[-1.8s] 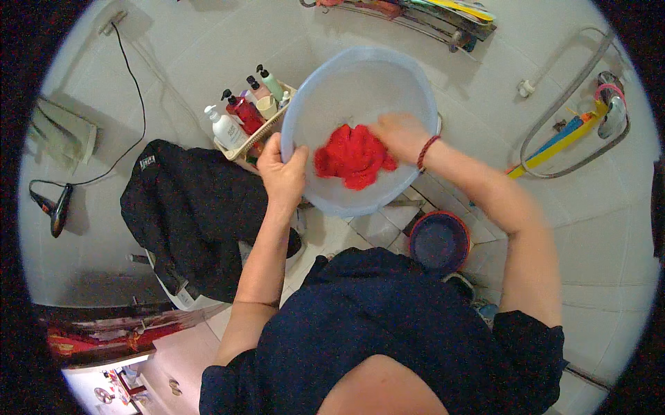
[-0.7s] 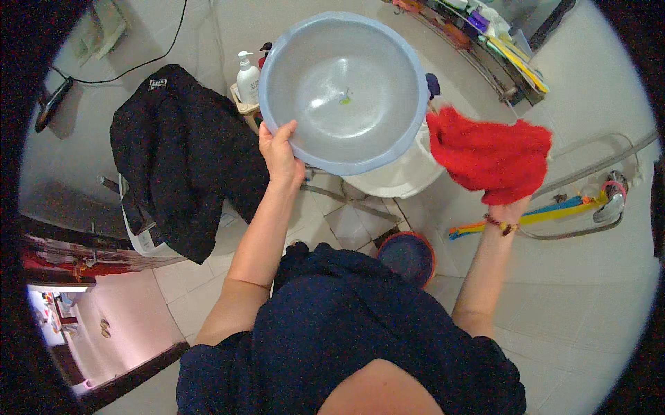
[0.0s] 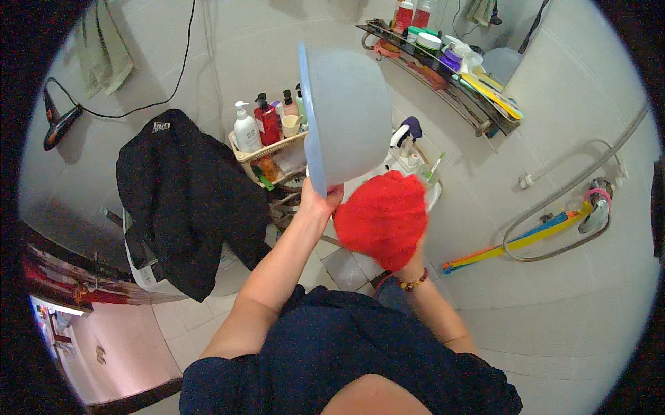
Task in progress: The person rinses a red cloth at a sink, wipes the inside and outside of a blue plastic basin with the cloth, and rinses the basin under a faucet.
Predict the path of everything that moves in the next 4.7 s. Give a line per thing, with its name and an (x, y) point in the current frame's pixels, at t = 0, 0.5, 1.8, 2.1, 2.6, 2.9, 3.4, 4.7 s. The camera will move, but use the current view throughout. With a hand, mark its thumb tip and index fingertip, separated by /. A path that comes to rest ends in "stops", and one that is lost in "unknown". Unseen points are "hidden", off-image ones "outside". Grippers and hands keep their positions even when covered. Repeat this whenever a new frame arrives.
light blue plastic basin: (343, 116) (378, 178) (356, 151) (342, 178) (345, 180) (345, 185) (350, 144) (306, 128)
red cloth: (382, 218) (458, 163) (348, 207) (392, 196) (399, 203) (403, 197) (384, 261) (341, 224)
left hand: (328, 164)/(330, 159) (342, 206)/(354, 209) (348, 196)/(347, 186) (354, 212)/(348, 202) (352, 216)/(347, 206) (344, 222)/(341, 210) (336, 201)/(329, 195) (303, 200)/(322, 186)
right hand: (396, 219)/(394, 194) (435, 132)/(433, 102) (357, 205)/(357, 178) (360, 189)/(360, 167) (361, 211)/(361, 189) (371, 187)/(372, 159) (369, 256)/(366, 223) (363, 188)/(365, 168)

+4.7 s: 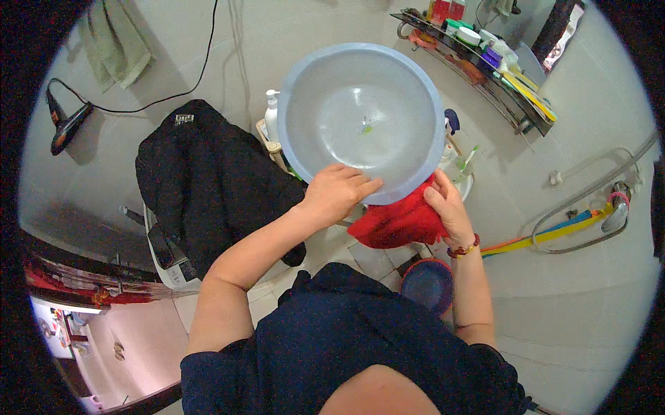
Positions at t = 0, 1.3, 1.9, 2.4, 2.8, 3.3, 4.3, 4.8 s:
light blue plastic basin: (361, 122) (410, 93) (422, 107) (415, 107) (370, 103) (402, 151) (413, 136) (399, 143)
red cloth: (400, 222) (404, 220) (394, 249) (409, 239) (441, 222) (381, 141) (376, 152) (403, 163)
left hand: (356, 197)/(376, 183) (320, 127)/(320, 101) (322, 137)/(339, 105) (349, 157)/(358, 130) (348, 167)/(347, 148) (370, 210)/(377, 196) (359, 185)/(359, 165) (354, 188)/(349, 162)
right hand: (424, 187)/(421, 166) (430, 212)/(447, 190) (427, 241)/(446, 209) (448, 209)/(456, 196) (471, 186)/(471, 183) (385, 135)/(426, 111) (391, 162)/(400, 148) (426, 151)/(422, 142)

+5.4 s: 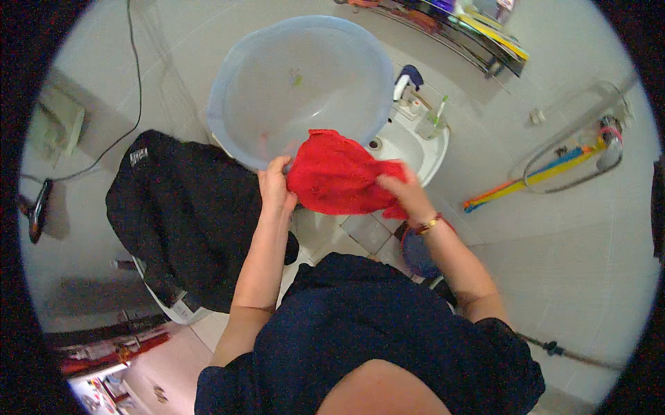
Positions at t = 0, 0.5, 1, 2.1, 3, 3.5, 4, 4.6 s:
light blue plastic basin: (301, 91) (321, 74) (356, 106) (337, 112) (307, 99) (307, 105) (305, 101) (298, 100)
red cloth: (341, 176) (387, 175) (389, 178) (373, 195) (380, 214) (376, 220) (376, 219) (380, 211)
left hand: (290, 158)/(285, 146) (307, 156)/(283, 126) (323, 183)/(293, 150) (324, 196)/(287, 158) (364, 200)/(375, 167) (343, 212)/(348, 195) (341, 207)/(355, 185) (322, 190)/(324, 168)
right hand: (383, 175)/(382, 164) (395, 140)/(392, 130) (395, 125)/(396, 134) (393, 143)/(395, 139) (396, 174)/(390, 152) (399, 178)/(392, 155) (403, 172)/(391, 149) (398, 165)/(388, 147)

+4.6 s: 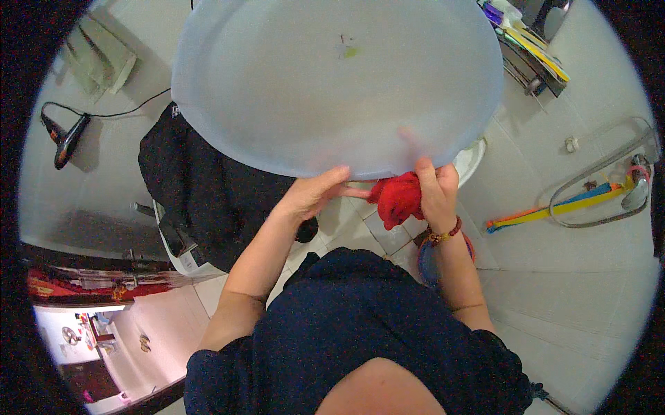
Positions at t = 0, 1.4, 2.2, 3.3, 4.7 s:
light blue plastic basin: (338, 78) (396, 137) (369, 133) (397, 192) (399, 194)
red cloth: (398, 198) (384, 194) (391, 182) (383, 181) (368, 183)
left hand: (346, 166)/(353, 148) (360, 191)/(360, 172) (328, 160)/(331, 163) (357, 186)/(361, 174) (360, 199)/(363, 185)
right hand: (423, 156)/(417, 137) (377, 188)/(375, 184) (447, 148)/(434, 143) (382, 184)/(399, 165) (374, 162)/(379, 159)

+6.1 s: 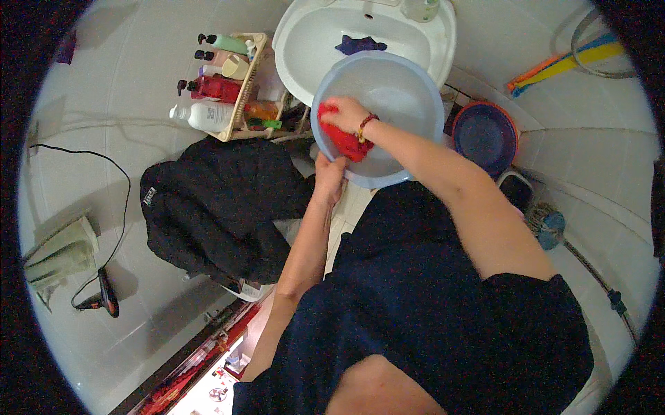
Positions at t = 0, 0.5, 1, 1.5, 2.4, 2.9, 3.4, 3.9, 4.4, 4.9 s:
red cloth: (346, 137) (345, 120) (351, 149) (345, 126) (351, 149) (352, 149) (363, 129) (364, 137) (359, 152) (362, 153)
left hand: (344, 159)/(341, 145) (345, 157)/(342, 143) (335, 146)/(328, 126) (345, 156)/(337, 136) (342, 159)/(337, 138) (343, 157)/(336, 139) (341, 141)/(341, 138) (323, 132)/(325, 131) (306, 121)/(322, 118) (306, 124)/(323, 120)
right hand: (325, 119)/(326, 109) (339, 93)/(345, 87) (327, 135)/(326, 127) (329, 108)/(329, 100) (326, 129)/(326, 122) (326, 137)/(324, 130) (340, 100)/(340, 97) (353, 108)/(343, 106) (341, 156)/(338, 150) (338, 155)/(336, 149)

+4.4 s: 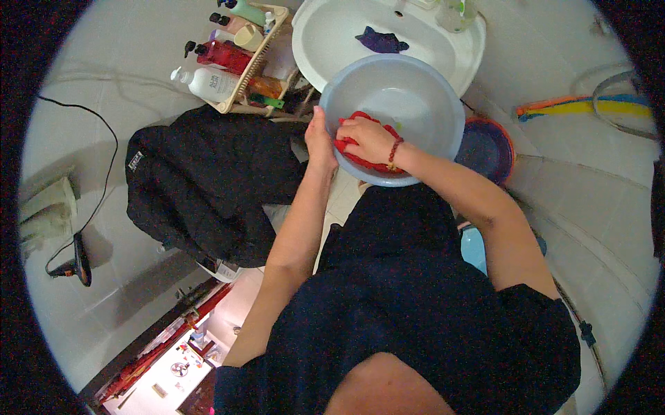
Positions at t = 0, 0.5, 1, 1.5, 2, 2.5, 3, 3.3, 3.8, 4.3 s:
light blue plastic basin: (392, 119) (390, 114) (390, 114) (402, 110) (400, 109) (399, 116) (400, 120) (401, 111) (402, 113) (403, 119)
red cloth: (364, 148) (367, 150) (364, 144) (369, 128) (366, 126) (366, 138) (369, 146) (367, 124) (366, 125) (370, 144)
left hand: (316, 107)/(332, 107) (314, 110)/(332, 109) (317, 112)/(335, 111) (329, 117)/(344, 114) (329, 116)/(346, 113) (328, 119)/(346, 115) (324, 119)/(345, 118) (331, 119)/(348, 116) stops
right hand: (345, 149)/(343, 142) (343, 147)/(341, 141) (339, 136)/(339, 130) (345, 104)/(348, 98) (349, 93)/(352, 88) (345, 100)/(347, 94) (341, 125)/(342, 119) (346, 94)/(349, 89) (348, 91)/(350, 84) (346, 118)/(346, 114)

